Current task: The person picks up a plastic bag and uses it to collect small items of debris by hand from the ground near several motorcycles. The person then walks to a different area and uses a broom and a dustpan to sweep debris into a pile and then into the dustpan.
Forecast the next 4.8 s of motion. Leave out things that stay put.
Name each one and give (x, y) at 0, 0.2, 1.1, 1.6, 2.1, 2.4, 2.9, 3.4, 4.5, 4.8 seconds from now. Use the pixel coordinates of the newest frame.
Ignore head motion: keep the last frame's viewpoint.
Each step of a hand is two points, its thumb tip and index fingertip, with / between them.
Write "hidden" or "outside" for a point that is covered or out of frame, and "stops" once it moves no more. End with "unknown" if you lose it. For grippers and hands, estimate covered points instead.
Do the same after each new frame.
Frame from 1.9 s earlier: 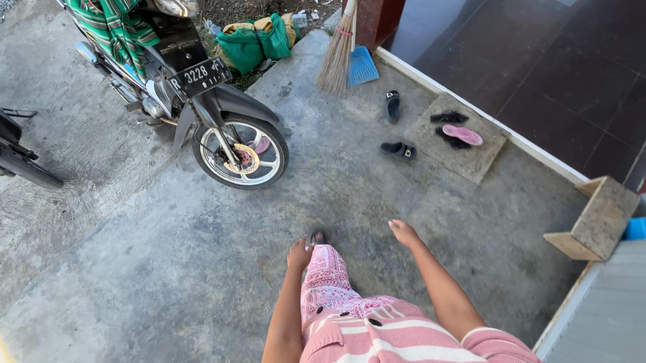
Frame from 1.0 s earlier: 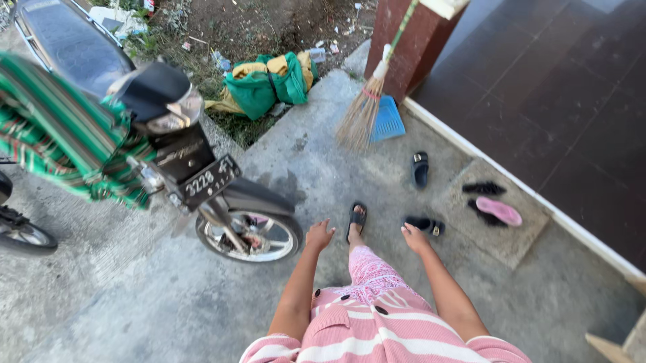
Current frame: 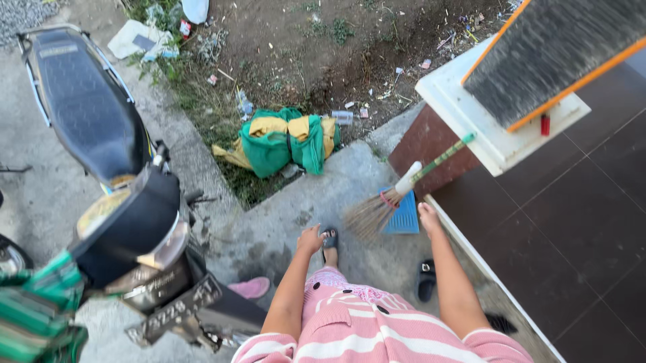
left hand: (329, 232)/(320, 219) (332, 202)/(325, 190) (333, 197)/(320, 189) (336, 204)/(322, 196) (322, 196)/(311, 189) (289, 174)/(278, 167) (242, 146)/(233, 141) (227, 111)/(219, 109) (118, 23)/(117, 21) (117, 13)/(116, 12)
right hand: (415, 196)/(418, 195) (427, 165)/(431, 167) (449, 140)/(448, 139) (450, 144)/(448, 142) (440, 148)/(433, 151) (368, 154)/(362, 158) (301, 151)/(305, 150) (299, 115)/(308, 119) (179, 32)/(188, 38) (173, 6)/(182, 13)

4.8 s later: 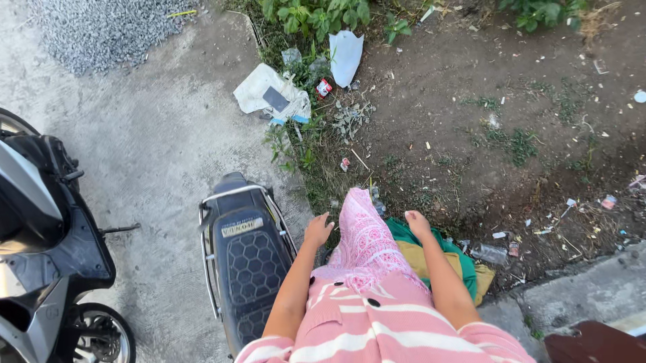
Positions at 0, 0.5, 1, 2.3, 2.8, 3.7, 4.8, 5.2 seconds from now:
white plastic bag: (345, 56) (345, 56) (345, 56) (346, 71) (345, 63) (304, 26) (176, 66) (105, 104)
left hand: (337, 220)/(329, 205) (340, 116)/(331, 108) (327, 64)/(319, 58) (320, 56)/(315, 53) (326, 42)/(321, 39) (293, 2)/outside (137, 44)/(130, 42) (64, 87)/(54, 89)
right hand: (401, 207)/(404, 208) (393, 112)/(398, 114) (360, 43)/(364, 46) (331, 29)/(335, 24) (344, 27)/(345, 28) outside outside/(150, 8) (53, 29)/(55, 38)

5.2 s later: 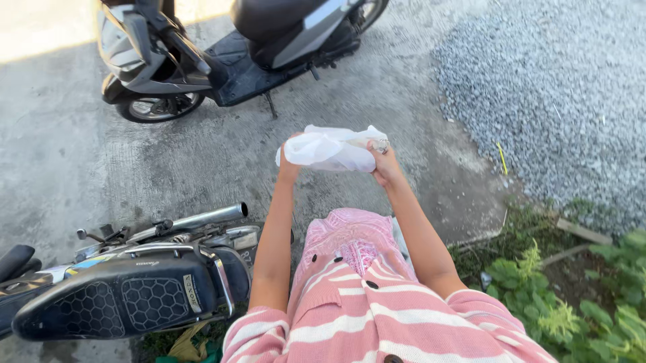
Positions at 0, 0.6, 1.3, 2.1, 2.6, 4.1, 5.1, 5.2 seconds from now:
white plastic bag: (331, 149) (269, 123) (158, 152) outside outside outside outside outside
left hand: (310, 149)/(310, 139) (247, 124)/(239, 119) (145, 169)/(142, 168) outside outside outside outside outside
right hand: (369, 143)/(366, 138) (292, 100)/(293, 100) (151, 109)/(150, 107) outside outside outside outside outside

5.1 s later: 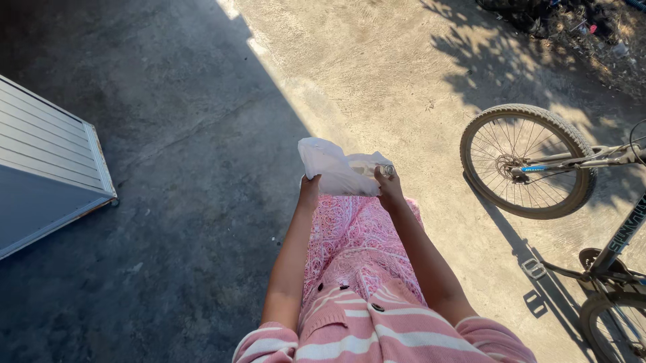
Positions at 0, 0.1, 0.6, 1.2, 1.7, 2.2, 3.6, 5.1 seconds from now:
white plastic bag: (340, 170) (342, 147) (346, 54) outside outside outside outside outside
left hand: (322, 167)/(325, 163) (324, 140)/(326, 135) (332, 37)/(332, 34) outside outside outside outside outside
right hand: (376, 167)/(374, 161) (378, 140)/(377, 136) (377, 25)/(375, 26) outside outside outside outside outside

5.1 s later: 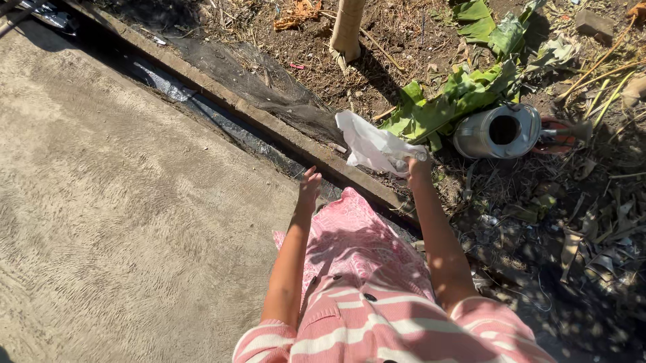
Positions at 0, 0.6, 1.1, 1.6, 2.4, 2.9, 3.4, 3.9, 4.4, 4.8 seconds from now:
white plastic bag: (376, 146) (367, 82) (361, 68) (360, 74) (364, 62) (364, 62) (364, 62) hidden hidden hidden
left hand: (319, 172)/(315, 162) (323, 102)/(321, 97) (334, 80)/(333, 77) (336, 83)/(335, 83) (330, 79)/(332, 76) (295, 95)/(295, 93) (236, 195)/(234, 193) (258, 362)/(256, 358) outside outside
right hand: (406, 157)/(407, 147) (388, 81)/(390, 74) (371, 58)/(378, 50) (370, 64)/(375, 61) (366, 79)/(370, 77) (336, 117)/(335, 113) (286, 133)/(280, 128) (239, 287)/(236, 281) outside outside

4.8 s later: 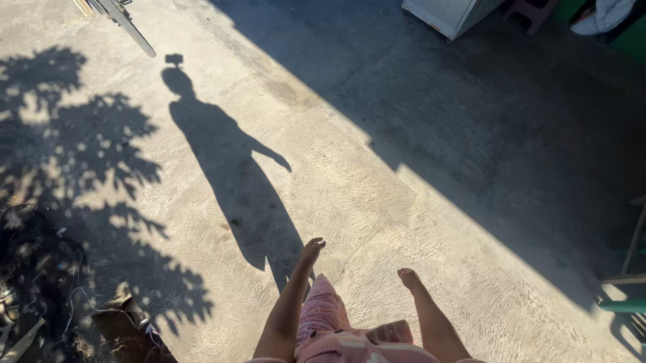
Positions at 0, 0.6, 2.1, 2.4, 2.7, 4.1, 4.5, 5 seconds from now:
left hand: (328, 240)/(325, 236) (314, 105)/(311, 108) outside outside outside outside outside outside
right hand: (391, 260)/(395, 259) (369, 130)/(374, 132) outside outside outside outside outside outside

